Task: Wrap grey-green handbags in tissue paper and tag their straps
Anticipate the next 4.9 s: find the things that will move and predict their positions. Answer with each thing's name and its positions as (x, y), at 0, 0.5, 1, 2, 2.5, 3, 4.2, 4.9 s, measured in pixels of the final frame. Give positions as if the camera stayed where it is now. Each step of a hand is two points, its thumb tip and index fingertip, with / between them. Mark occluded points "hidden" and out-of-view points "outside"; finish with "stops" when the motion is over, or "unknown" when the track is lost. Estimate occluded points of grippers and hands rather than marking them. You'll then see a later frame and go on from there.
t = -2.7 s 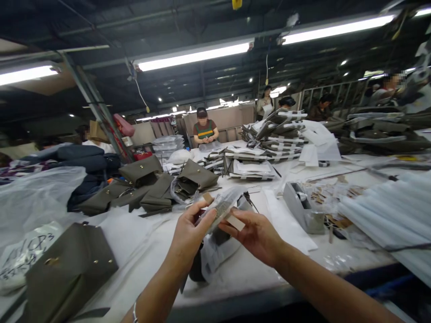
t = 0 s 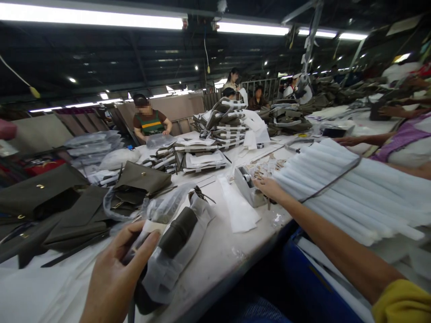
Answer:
grey-green handbag wrapped in tissue: hidden hidden (172, 245) (165, 263) (170, 262) (170, 262) (162, 273) (175, 241)
small paper band: hidden hidden (153, 228) (163, 232) (168, 231) (169, 227) (164, 237) (157, 212)
right hand: (253, 181)/(256, 188) (261, 186)/(260, 188) (253, 203)/(253, 205) (166, 235)/(175, 241) (174, 234)/(180, 218) (176, 229)/(176, 222) (164, 235)/(149, 234) (232, 174)/(227, 169)

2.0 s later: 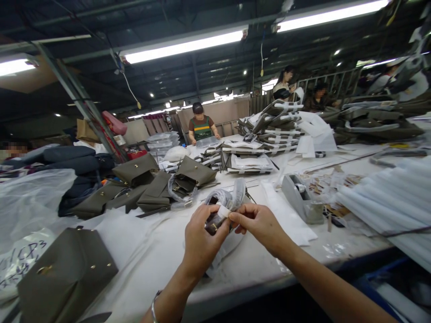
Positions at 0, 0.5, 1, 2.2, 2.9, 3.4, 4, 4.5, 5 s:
grey-green handbag wrapped in tissue: (224, 238) (227, 239) (227, 239) (221, 244) (228, 225) stops
small paper band: (223, 213) (227, 214) (227, 211) (224, 217) (216, 197) (219, 193) stops
hang tags on a string: hidden hidden hidden hidden hidden hidden (314, 174) (281, 225) (264, 249)
left hand: (227, 218)/(222, 212) (229, 219)/(226, 213) (227, 218)/(225, 211) (227, 218)/(225, 214) (210, 223)/(198, 199) unknown
right hand: (229, 215)/(233, 223) (235, 217)/(237, 206) (234, 213)/(234, 208) (228, 214)/(217, 210) (288, 179)/(281, 173) (306, 170)/(309, 167) (307, 155)/(308, 161) (287, 204)/(268, 194) (262, 247)/(252, 233)

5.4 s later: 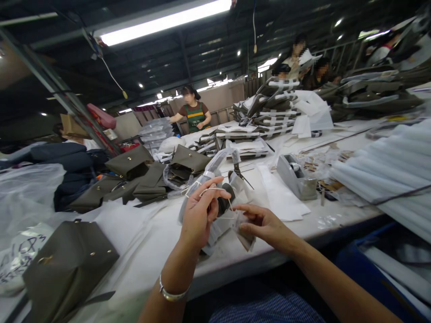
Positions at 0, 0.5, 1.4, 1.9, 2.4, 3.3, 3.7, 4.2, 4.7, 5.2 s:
hang tags on a string: (245, 233) (243, 212) (256, 219) (255, 239) (261, 226) (271, 214) (267, 219) (261, 222) (263, 213) (267, 214)
left hand: (218, 186)/(223, 178) (215, 189)/(221, 182) (227, 194)/(227, 183) (229, 197)/(228, 184) (236, 200)/(236, 189) (239, 203)/(243, 193) (238, 194)/(240, 197) (265, 193)/(267, 195) (275, 181)/(275, 181) (270, 182)/(266, 181)
right hand: (239, 226)/(231, 211) (252, 215)/(245, 212) (264, 222)/(261, 221) (258, 220)/(253, 224) (261, 216)/(258, 224) (276, 208)/(270, 213) (270, 216)/(259, 210) (273, 212)/(256, 207) (259, 222)/(253, 196) (271, 210)/(254, 212)

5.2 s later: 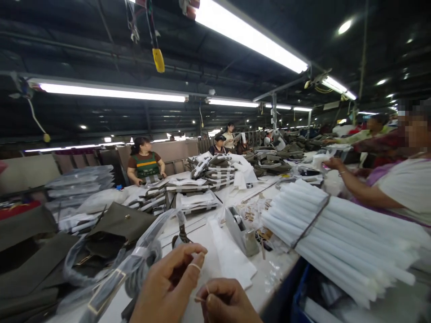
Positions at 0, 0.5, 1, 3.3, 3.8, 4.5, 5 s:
grey-green handbag wrapped in tissue: (158, 269) (158, 269) (146, 300) (152, 294) (162, 288) (152, 312) (145, 304)
hang tags on a string: (203, 303) outside hidden hidden hidden outside outside
left hand: (201, 257)/(203, 253) outside outside/(109, 306) unknown
right hand: (209, 295)/(194, 301) (180, 300)/(181, 313) (105, 320)/outside outside outside (200, 283)/(201, 255) (187, 274)/(186, 246)

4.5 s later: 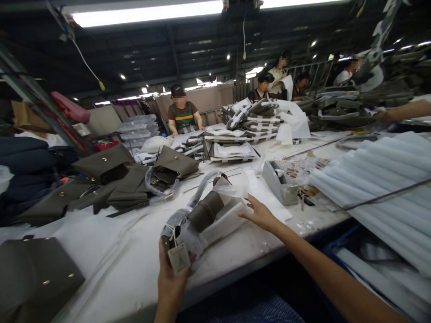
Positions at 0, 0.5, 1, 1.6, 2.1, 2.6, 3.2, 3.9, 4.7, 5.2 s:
grey-green handbag wrapped in tissue: (205, 220) (199, 214) (197, 214) (196, 208) (194, 208) (193, 208) (191, 209) (196, 218) stops
left hand: (190, 253)/(162, 237) (183, 244)/(173, 240) (169, 226)/(165, 221) (192, 211)/(190, 197) (218, 213)/(219, 200) (220, 216)/(219, 200) (216, 215)/(218, 200) (216, 230)/(224, 214) (220, 227)/(225, 215) (221, 228)/(224, 214)
right hand: (240, 213)/(240, 195) (229, 205)/(226, 186) (226, 201)/(225, 195) (217, 194)/(219, 188) (247, 211)/(237, 206) (240, 224)/(234, 225) (192, 190)/(186, 183) (208, 196)/(206, 196) (199, 195)/(194, 187) (208, 190)/(208, 191)

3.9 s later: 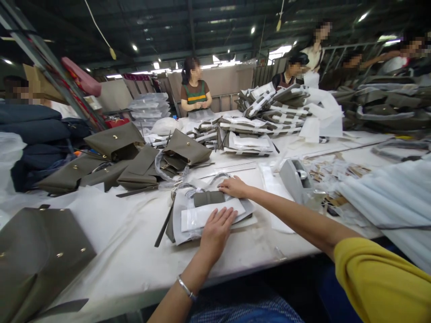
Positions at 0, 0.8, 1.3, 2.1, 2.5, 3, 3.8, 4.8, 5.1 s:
right hand: (219, 189)/(217, 188) (210, 186)/(205, 176) (221, 183)/(221, 184) (233, 206)/(237, 208) (221, 196)/(222, 195) (261, 217)/(252, 210) (255, 230)/(248, 230) (253, 234)/(247, 237) (255, 241)/(246, 242)

